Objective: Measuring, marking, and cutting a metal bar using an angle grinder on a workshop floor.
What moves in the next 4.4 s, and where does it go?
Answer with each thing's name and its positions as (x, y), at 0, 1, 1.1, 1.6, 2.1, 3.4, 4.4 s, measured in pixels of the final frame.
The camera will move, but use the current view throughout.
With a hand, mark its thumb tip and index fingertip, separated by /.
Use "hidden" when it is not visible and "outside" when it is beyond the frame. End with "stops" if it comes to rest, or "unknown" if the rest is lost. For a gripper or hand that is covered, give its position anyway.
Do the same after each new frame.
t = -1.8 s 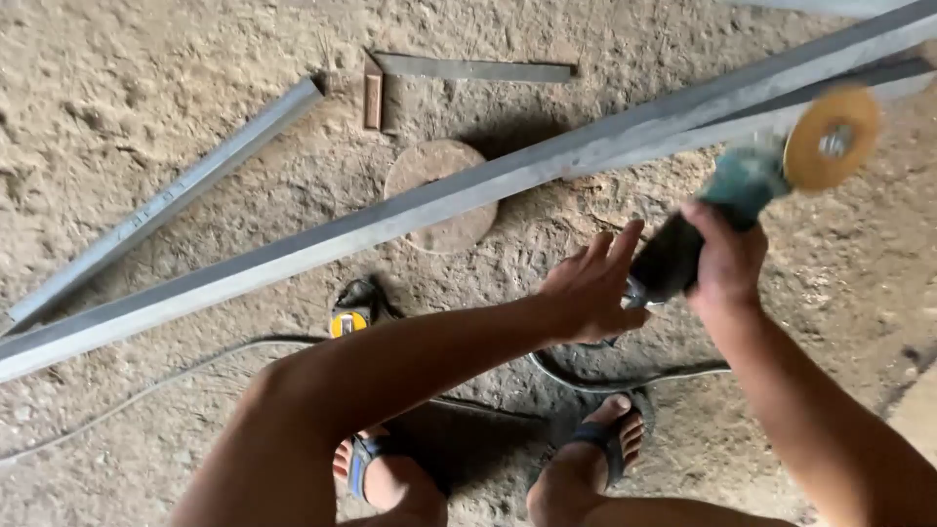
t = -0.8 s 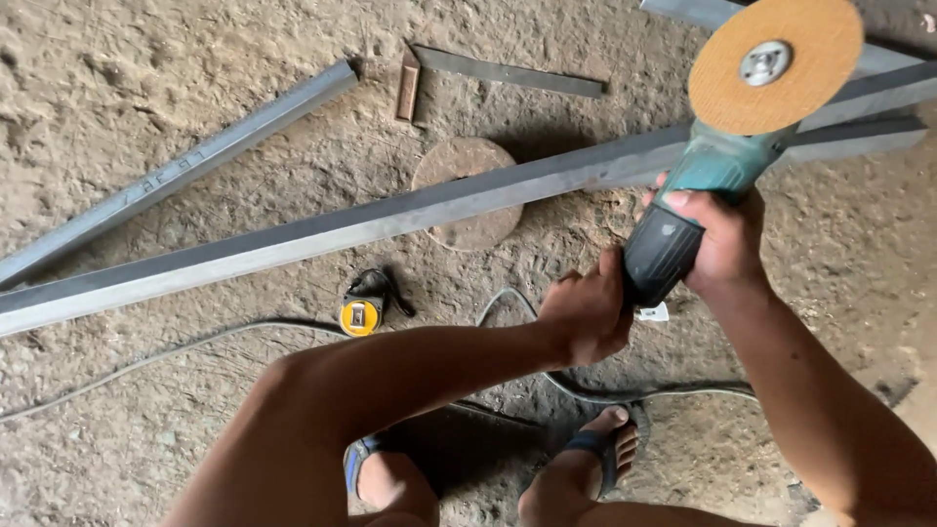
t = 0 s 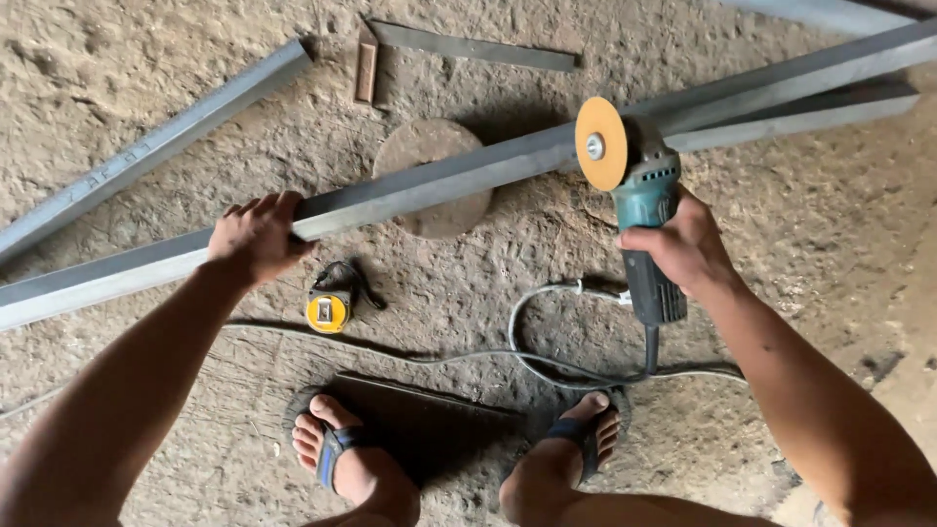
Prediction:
teal angle grinder with orange disc: (646, 202) (637, 198) (636, 197) (646, 189) (640, 198) (640, 191) (785, 194)
left hand: (313, 249)/(296, 206) (304, 251)/(295, 215) (305, 251)/(295, 216) (307, 250)/(296, 212) (306, 249)/(295, 215) (311, 241)/(313, 192) (290, 231)/(310, 210)
right hand: (621, 240)/(641, 208) (611, 237)/(629, 206) (610, 238)/(627, 205) (624, 226)/(644, 195) (614, 234)/(631, 201) (615, 230)/(634, 208) (732, 243)/(765, 207)

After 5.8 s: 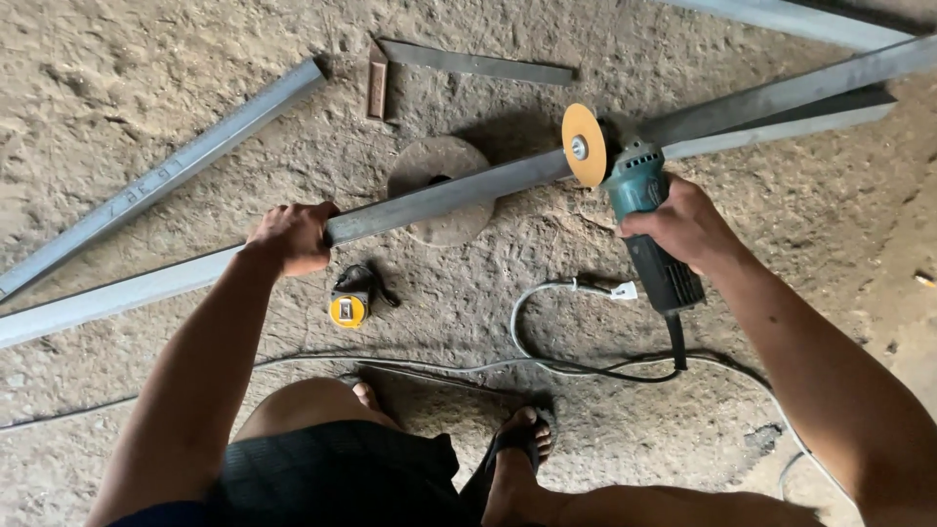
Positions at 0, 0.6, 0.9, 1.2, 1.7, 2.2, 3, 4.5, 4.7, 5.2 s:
teal angle grinder with orange disc: (638, 195) (635, 190) (635, 193) (632, 193) (634, 197) (634, 198) (634, 200) (634, 211) stops
right hand: (618, 231)/(633, 203) (614, 220)/(631, 204) (610, 220)/(626, 195) (618, 217)/(616, 197) (609, 230)/(629, 207) (611, 232)/(628, 209) (606, 240)/(632, 214) (609, 237)/(626, 226) (617, 245)/(635, 236) (613, 256)/(633, 231)

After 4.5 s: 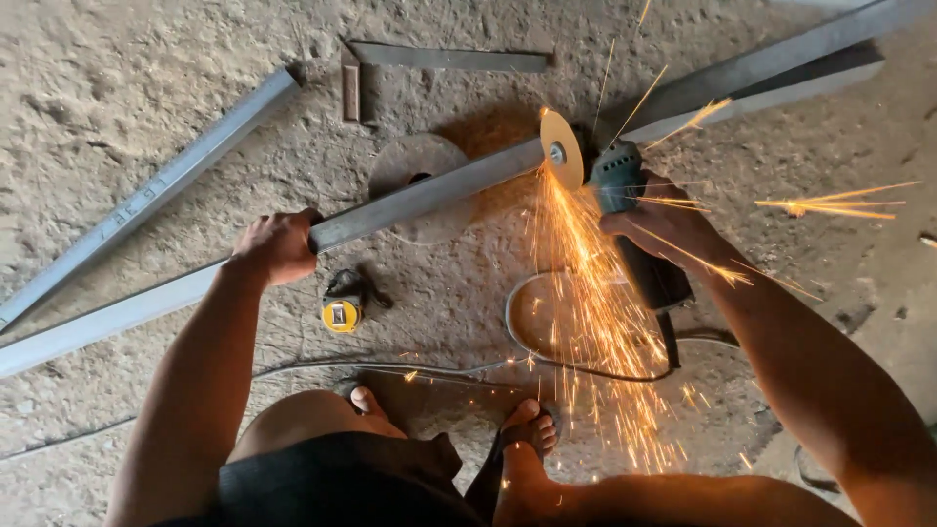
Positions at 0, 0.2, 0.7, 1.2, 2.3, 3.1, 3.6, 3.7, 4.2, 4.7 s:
right hand: (594, 222)/(611, 210) (602, 229)/(619, 219) (598, 241)/(618, 215) (598, 208)/(606, 194) (589, 217)/(612, 194) (584, 219)/(615, 192) (593, 242)/(620, 213) (585, 231)/(617, 206) (609, 240)/(613, 227) (592, 217)/(607, 194)

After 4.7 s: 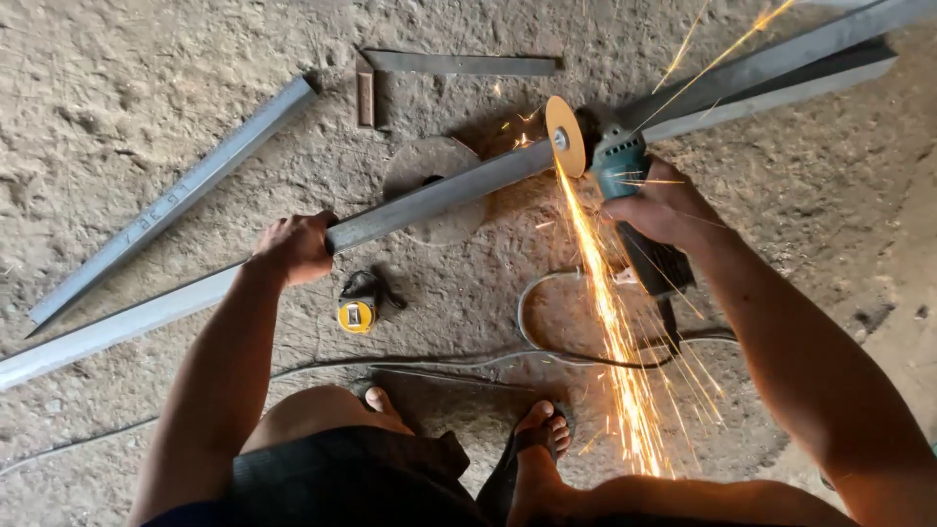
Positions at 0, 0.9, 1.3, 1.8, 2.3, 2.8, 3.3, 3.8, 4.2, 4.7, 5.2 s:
teal angle grinder with orange disc: (622, 177) (630, 197) (631, 195) (629, 195) (630, 196) (631, 198) (629, 193) (624, 183) (626, 185) stops
right hand: (600, 214)/(615, 191) (611, 236)/(630, 213) (596, 231)/(620, 212) (602, 236)/(631, 209) (611, 234)/(636, 217) (602, 238)/(622, 218) (609, 231)/(626, 208) (600, 219)/(625, 201) (608, 225)/(626, 213) stops

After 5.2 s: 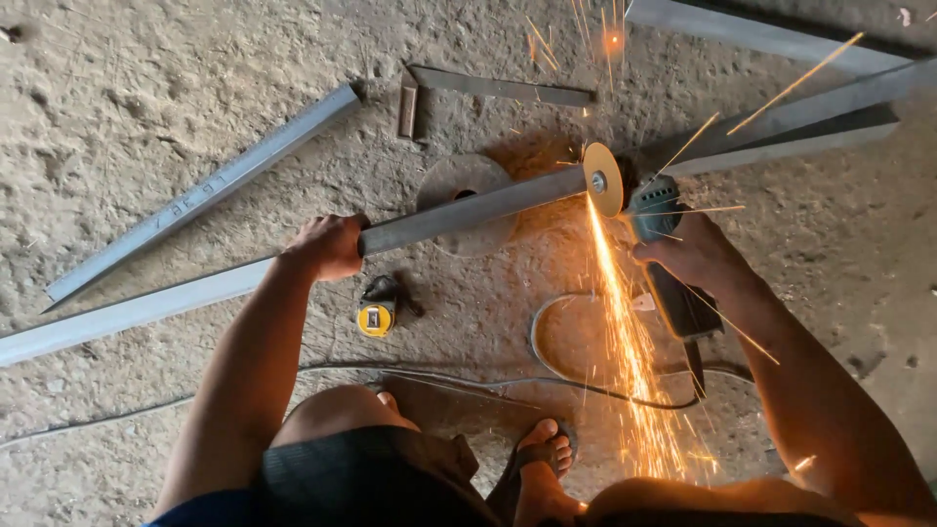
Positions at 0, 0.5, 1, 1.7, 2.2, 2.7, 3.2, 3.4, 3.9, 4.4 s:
teal angle grinder with orange disc: (654, 221) (655, 218) (653, 219) (654, 211) (650, 216) (647, 198) (685, 200) (684, 225) (677, 252) (661, 252)
left hand: (351, 257)/(369, 237) (351, 254)/(367, 236) (349, 256)/(366, 235) (356, 254)/(367, 236) (356, 252)/(365, 237) (358, 253)/(364, 238) (362, 257)/(363, 230) (388, 263)/(366, 237) (377, 263)/(354, 250) (372, 268)/(351, 255)
right hand: (635, 254)/(650, 238) (622, 254)/(654, 236) (641, 250)/(652, 249) (636, 237)/(647, 227) (629, 253)/(649, 232) (627, 231)/(642, 218) (652, 233)/(683, 198) (655, 255)/(684, 222) (646, 282)/(677, 247) (635, 288)/(664, 253)

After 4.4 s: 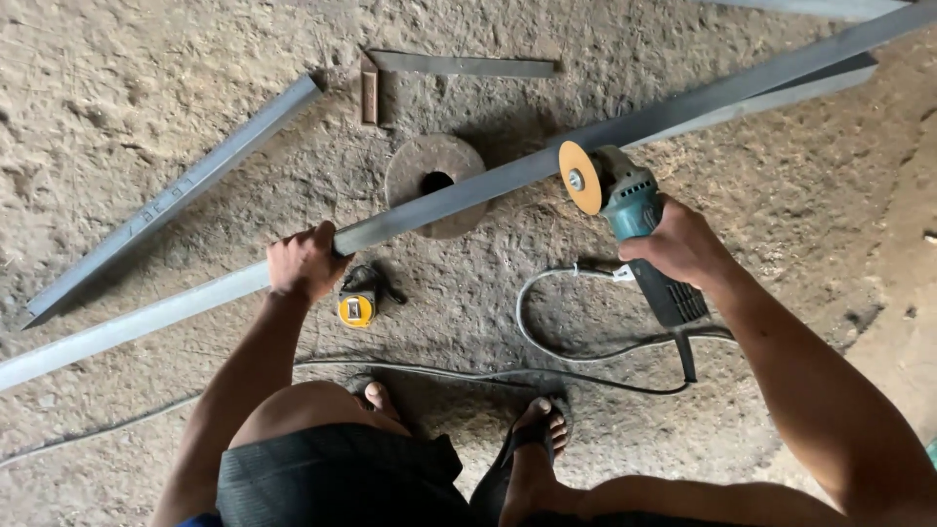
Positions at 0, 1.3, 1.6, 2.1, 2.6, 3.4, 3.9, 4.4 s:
teal angle grinder with orange disc: (634, 217) (633, 207) (631, 207) (631, 206) (629, 200) (627, 195) (626, 187) (622, 176)
right hand: (609, 255)/(638, 219) (611, 253)/(640, 226) (610, 245)/(635, 217) (606, 245)/(632, 217) (606, 238)/(630, 212) (604, 232)/(632, 207) (607, 228)/(632, 205) (583, 212)/(600, 195)

